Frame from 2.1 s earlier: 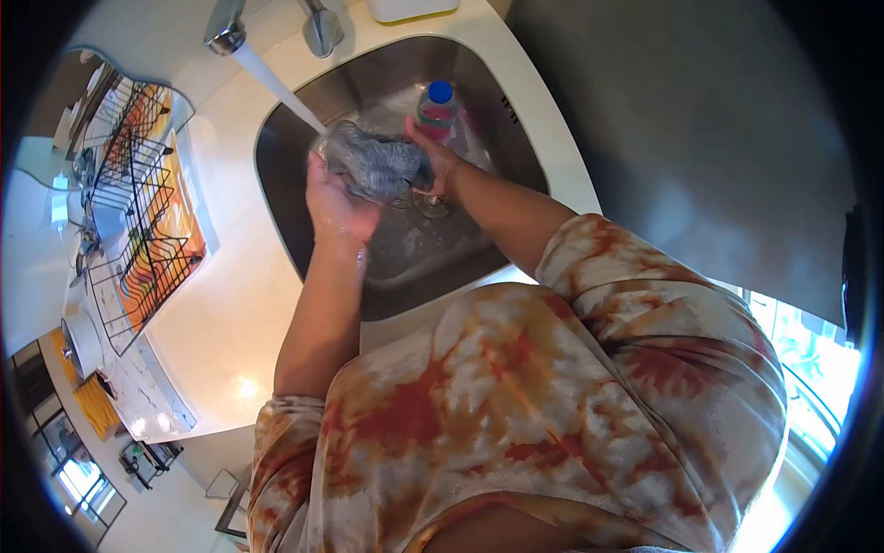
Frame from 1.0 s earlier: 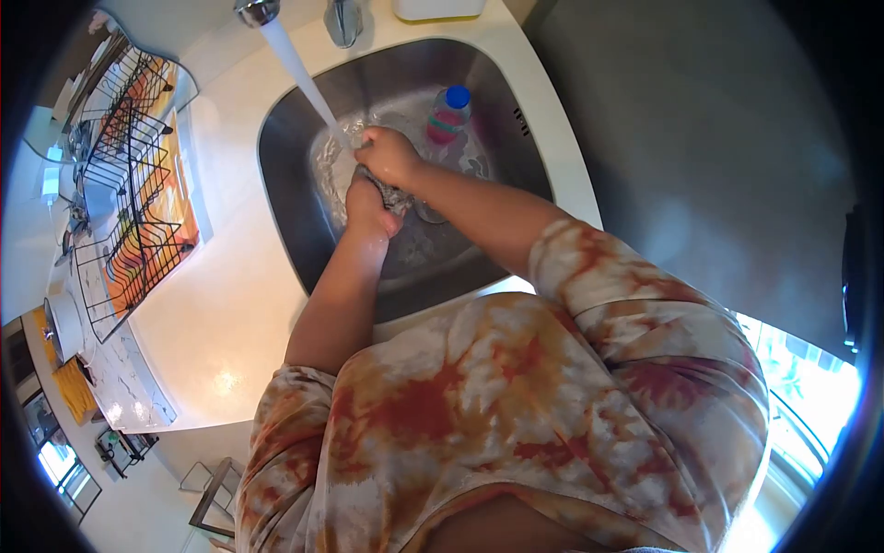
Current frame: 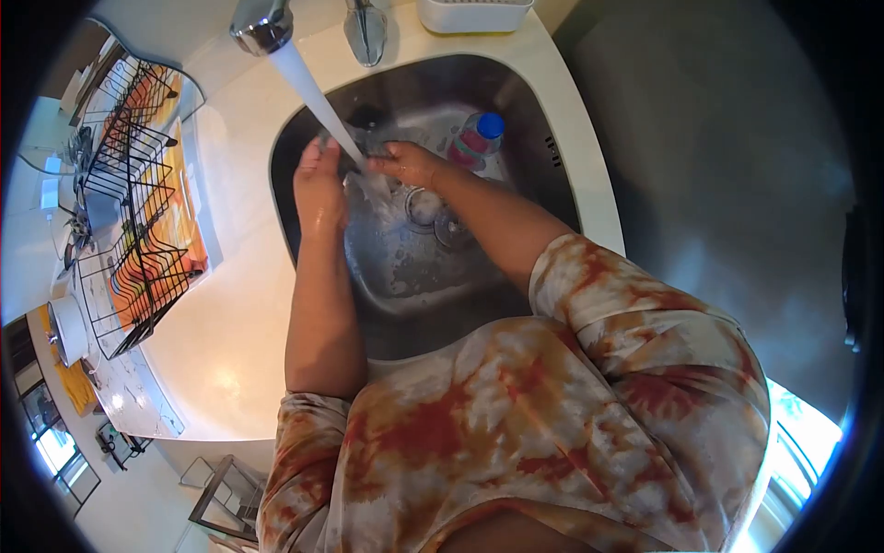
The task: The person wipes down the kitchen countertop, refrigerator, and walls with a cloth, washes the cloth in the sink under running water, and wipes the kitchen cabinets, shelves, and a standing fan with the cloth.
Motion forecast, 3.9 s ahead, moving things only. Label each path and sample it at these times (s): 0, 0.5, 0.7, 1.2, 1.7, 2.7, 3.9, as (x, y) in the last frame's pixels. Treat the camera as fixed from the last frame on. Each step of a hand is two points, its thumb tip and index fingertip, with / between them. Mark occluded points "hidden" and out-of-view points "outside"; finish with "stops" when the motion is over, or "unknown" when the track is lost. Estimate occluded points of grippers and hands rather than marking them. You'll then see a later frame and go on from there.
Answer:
gray cleaning cloth: (354, 149) (351, 197) (353, 188) (359, 167) (357, 144) (387, 186) (389, 183)
left hand: (333, 136)/(342, 126) (363, 166)/(378, 165) (359, 164)/(376, 160) (361, 161)/(363, 166) (306, 136)/(320, 124) (388, 168)/(392, 155) (403, 185)/(387, 176)
right hand: (367, 158)/(365, 155) (337, 200)/(339, 168) (347, 170)/(360, 152) (350, 148)/(355, 139) (381, 146)/(375, 133) (345, 177)/(345, 151) (338, 137)/(342, 161)

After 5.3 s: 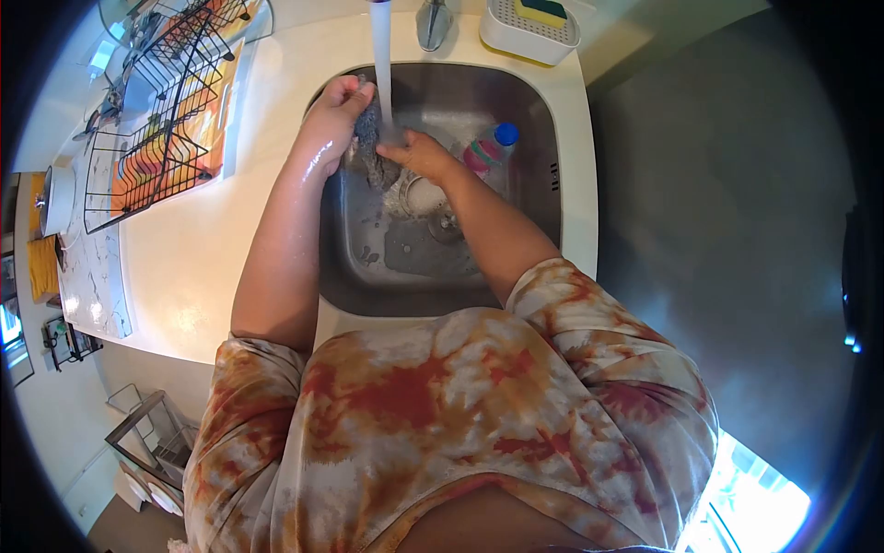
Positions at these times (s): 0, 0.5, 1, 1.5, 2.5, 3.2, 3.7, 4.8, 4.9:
gray cleaning cloth: (370, 142) (395, 133) (400, 155) (397, 146) (392, 155) (383, 149) (393, 141) (424, 249) (420, 255)
left hand: (370, 89)/(371, 90) (355, 115)/(393, 118) (409, 153)/(418, 145) (419, 158)/(420, 150) (379, 134)/(397, 140) (347, 126)/(385, 122) (365, 123)/(395, 115) (428, 252)/(450, 230) (432, 255)/(447, 232)
right hand: (376, 143)/(381, 128) (398, 103)/(393, 91) (365, 132)/(365, 127) (365, 117)/(358, 106) (391, 119)/(390, 117) (379, 119)/(375, 116) (414, 73)/(407, 52) (420, 215)/(400, 203) (407, 238)/(395, 207)

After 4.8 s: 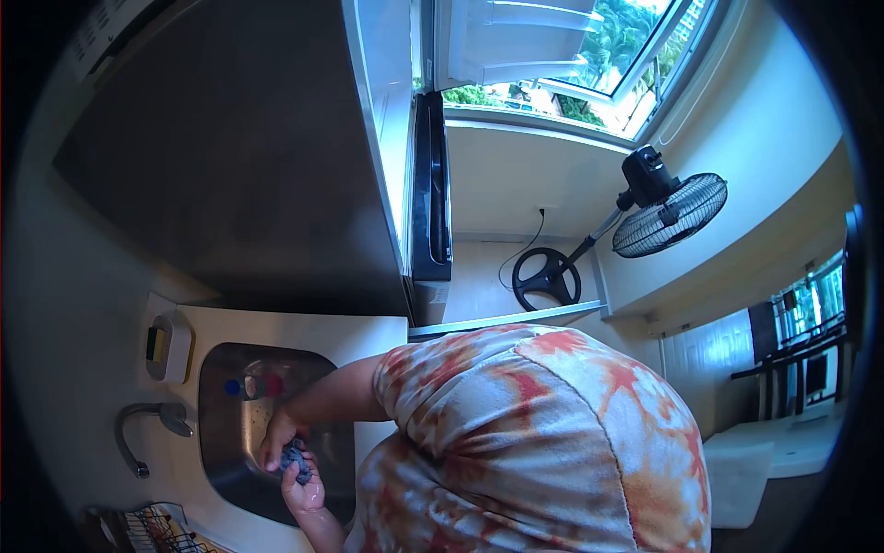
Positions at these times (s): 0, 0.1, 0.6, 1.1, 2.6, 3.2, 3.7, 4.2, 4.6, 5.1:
gray cleaning cloth: (296, 460) (300, 464) (281, 464) (286, 463) (270, 471) (229, 525) (207, 497) (194, 464) (200, 434) (190, 450)
left hand: (290, 462)/(287, 439) (293, 460)/(289, 441) (288, 461)/(288, 449) (310, 436)/(313, 438) (275, 500)/(265, 488) (198, 539)/(197, 528) (184, 491)/(182, 510) (174, 447)/(169, 458) (157, 424)/(162, 418) (179, 428)/(182, 430)
right hand: (263, 465)/(269, 468) (277, 476)/(271, 472) (261, 475)/(243, 479) (264, 470)/(273, 473) (242, 479)/(233, 475) (314, 404)/(290, 408) (317, 388)/(302, 388) stops

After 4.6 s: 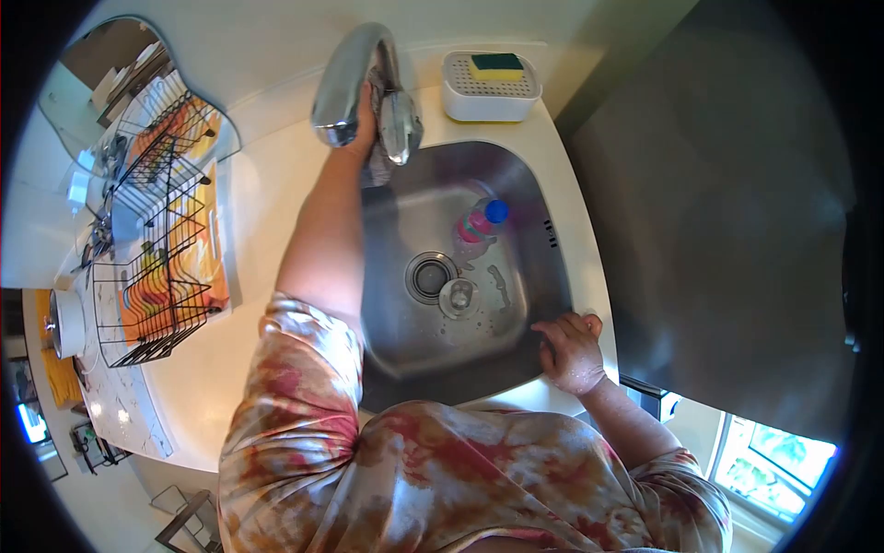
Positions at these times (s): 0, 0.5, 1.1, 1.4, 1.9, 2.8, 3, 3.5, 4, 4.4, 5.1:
gray cleaning cloth: (374, 155) (350, 153) (416, 135) (359, 166) (354, 143) (318, 404) (326, 436) (248, 355) (328, 454) (570, 381) (555, 190)
left hand: (360, 86)/(366, 88) (381, 129)/(374, 130) (449, 139)/(431, 110) (386, 169)/(381, 149) (380, 125)/(373, 104) (346, 406)/(308, 383) (337, 450)/(311, 425) (309, 548)/(306, 539) (322, 534)/(327, 528) (360, 472)/(360, 464) (371, 451)/(351, 435)
right hand: (550, 345)/(543, 326) (552, 346)/(547, 330) (552, 346)/(546, 330) (549, 346)/(543, 332) (546, 345)/(542, 332) (517, 355)/(515, 334) (378, 443)/(354, 436) (259, 379)/(238, 368) (325, 480)/(300, 469) (550, 401)/(535, 387) (554, 181)/(553, 155)

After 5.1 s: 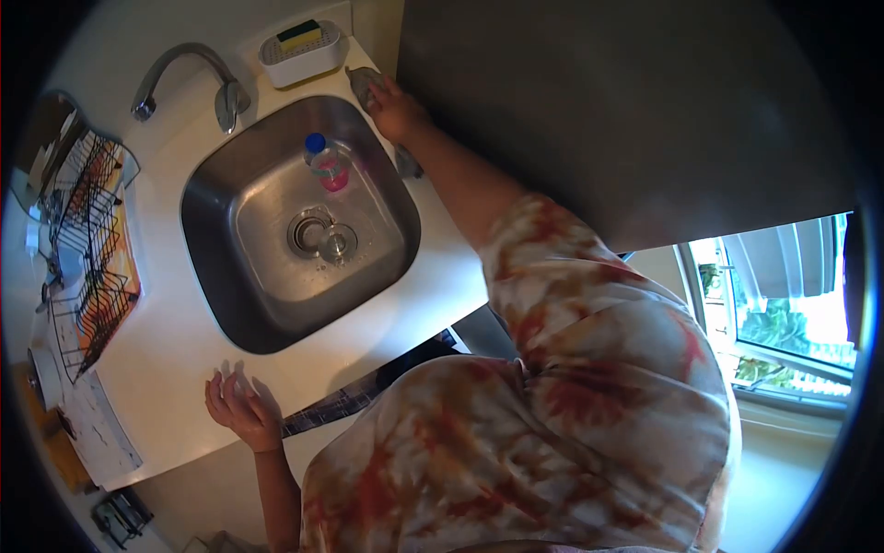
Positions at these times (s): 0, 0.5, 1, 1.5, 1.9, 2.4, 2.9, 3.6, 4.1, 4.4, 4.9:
gray cleaning cloth: (377, 111) (431, 222) (540, 102) (433, 25) (466, 110) (495, 204) hidden hidden (431, 26) hidden hidden
left hand: (248, 384)/(231, 372) (246, 396)/(228, 379) (257, 371)/(238, 348) (250, 337)/(238, 316) (249, 327)/(236, 309) (254, 333)/(238, 316) (255, 336)/(237, 317) (259, 336)/(233, 312) (260, 335)/(236, 313) (257, 336)/(236, 318) (243, 341)/(224, 327)
right hand: (369, 102)/(369, 83) (456, 196)/(424, 174) (563, 141)/(549, 109) (447, 27)/(437, 2) (405, 90)/(397, 73) (495, 240)/(497, 227) (739, 62)/outside unknown

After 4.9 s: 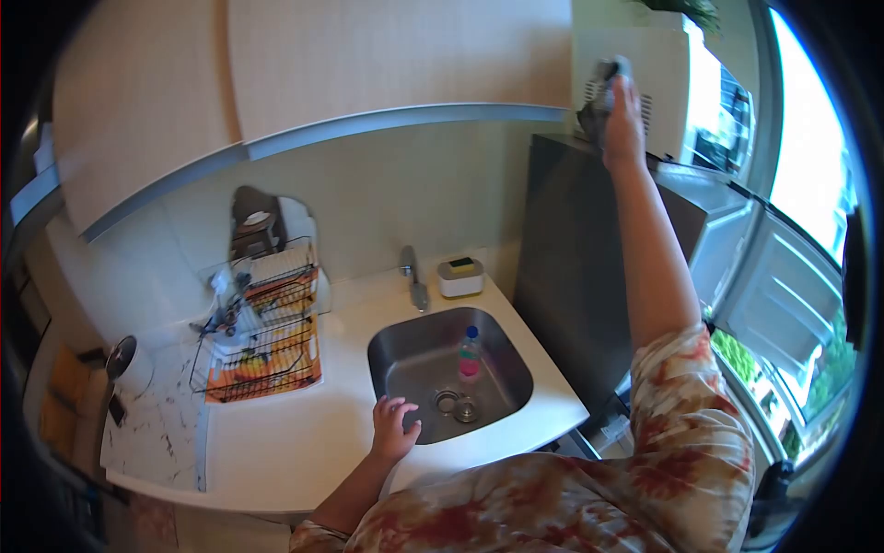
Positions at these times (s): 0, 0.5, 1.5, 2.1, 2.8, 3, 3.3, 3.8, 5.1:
gray cleaning cloth: (604, 100) (387, 59) (535, 105) (330, 100) (371, 43) hidden outside hidden outside
light wood cabinet door: (401, 55) (401, 55) (392, 42) (382, 29) (385, 1) (384, 3) outside (361, 20) (384, 2)
left hand: (416, 418)/(410, 402) (277, 312)/(266, 282) (259, 125)/(257, 123) (251, 95)/(246, 106) outside/(304, 6) outside (100, 40)/outside (66, 121)/outside (269, 49)/(245, 33)
right hand: (614, 78)/(615, 65) (317, 43)/(324, 14) (514, 96)/(515, 65) (301, 48)/(266, 16) (383, 54)/outside unknown

